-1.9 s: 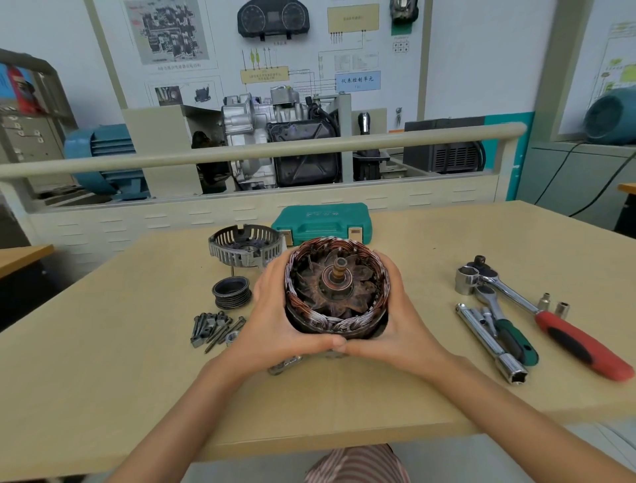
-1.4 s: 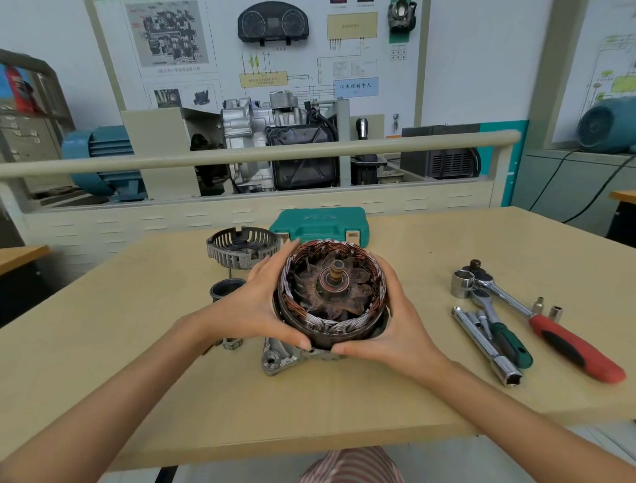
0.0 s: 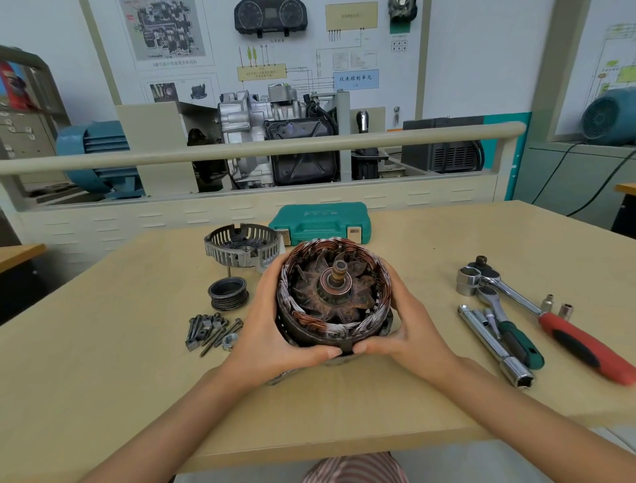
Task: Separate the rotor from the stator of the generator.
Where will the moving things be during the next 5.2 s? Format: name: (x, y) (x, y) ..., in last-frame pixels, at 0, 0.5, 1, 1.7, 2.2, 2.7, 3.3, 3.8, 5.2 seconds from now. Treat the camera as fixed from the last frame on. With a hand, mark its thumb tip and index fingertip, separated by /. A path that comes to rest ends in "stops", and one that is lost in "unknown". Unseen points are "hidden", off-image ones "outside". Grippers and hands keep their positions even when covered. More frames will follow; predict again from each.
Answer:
left hand: (340, 343)/(302, 248) (344, 339)/(297, 251) (326, 354)/(298, 243) (332, 352)/(304, 250) (342, 358)/(303, 256) (337, 361)/(293, 257) (333, 358)/(289, 253) (337, 357)/(295, 258) (332, 356)/(291, 253)
right hand: (343, 339)/(359, 251) (336, 350)/(359, 247) (335, 351)/(357, 249) (329, 352)/(353, 249) (344, 355)/(360, 249) (354, 358)/(369, 278) (360, 341)/(363, 263) (336, 359)/(356, 261) (333, 340)/(357, 239)

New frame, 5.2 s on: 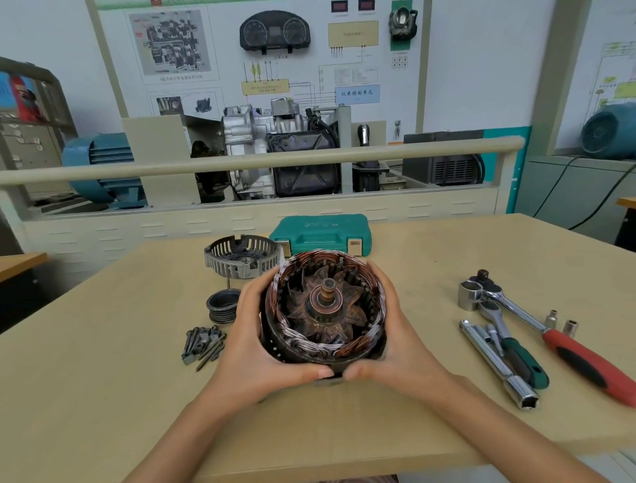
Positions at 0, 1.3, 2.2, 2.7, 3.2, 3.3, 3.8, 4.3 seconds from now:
copper-wound stator ring: (326, 309) (325, 309) (325, 305) (326, 310) (324, 311) (324, 311) (324, 309) (326, 290)
claw-pole rotor in aluminium housing: (324, 314) (325, 315) (324, 314) (327, 315) (325, 316) (325, 316) (325, 315) (325, 337)
left hand: (330, 373)/(289, 267) (320, 376)/(299, 258) (339, 370)/(302, 266) (339, 380)/(294, 269) (312, 382)/(287, 251) (311, 381)/(288, 253) (320, 377)/(297, 256) (323, 341)/(308, 243)
right hand: (331, 357)/(356, 253) (331, 371)/(360, 254) (342, 360)/(350, 268) (337, 377)/(347, 268) (337, 371)/(348, 267) (334, 368)/(346, 265) (332, 368)/(347, 264) (335, 325)/(343, 246)

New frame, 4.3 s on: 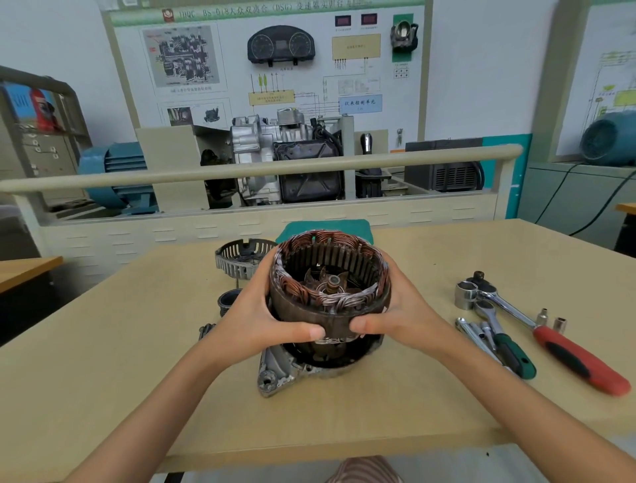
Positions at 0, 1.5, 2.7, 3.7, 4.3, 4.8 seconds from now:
copper-wound stator ring: (330, 284) (324, 231) (329, 221) stops
claw-pole rotor in aluminium housing: (328, 334) (328, 334) (332, 332) (319, 325) (339, 317) (346, 316)
left hand: (328, 330)/(314, 243) (316, 266)/(322, 232) (343, 308)/(348, 253) (314, 275)/(329, 271) (325, 264)/(308, 234) (302, 270)/(320, 279)
right hand: (338, 315)/(345, 247) (330, 265)/(337, 231) (347, 273)/(333, 276) (349, 267)/(334, 278) (368, 264)/(354, 280) (380, 270)/(358, 278)

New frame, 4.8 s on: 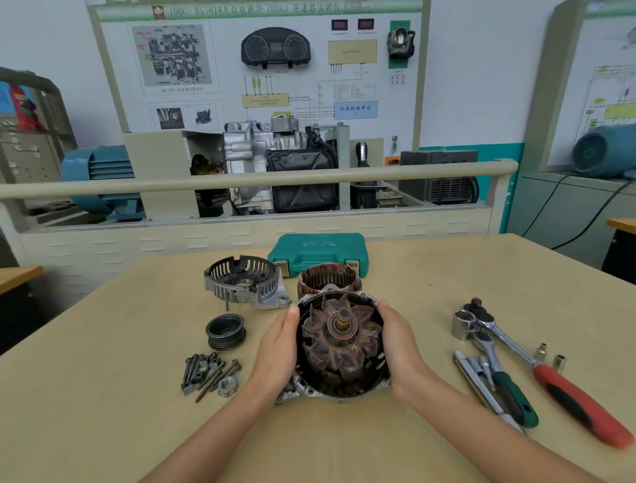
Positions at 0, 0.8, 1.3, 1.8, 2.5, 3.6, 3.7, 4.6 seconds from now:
claw-pole rotor in aluminium housing: (340, 344) (361, 333) (349, 332) (345, 332) (343, 332) (321, 329) (320, 328) (327, 326)
slotted aluminium end cover: (243, 280) (244, 279) (246, 284) (273, 281) (283, 284) (280, 278) stops
left hand: (296, 302)/(315, 311) (265, 292)/(252, 290) (276, 295)/(262, 299) (293, 299)/(272, 305) (262, 304)/(273, 292) (290, 296)/(287, 285) (288, 293)/(291, 290) (286, 301)/(276, 296)
right hand: (377, 300)/(354, 307) (406, 304)/(388, 306) (400, 298)/(379, 296) (396, 296)/(377, 291) (392, 297)/(376, 294) (353, 281)/(337, 292) (355, 293)/(343, 299) (364, 299)/(346, 301)

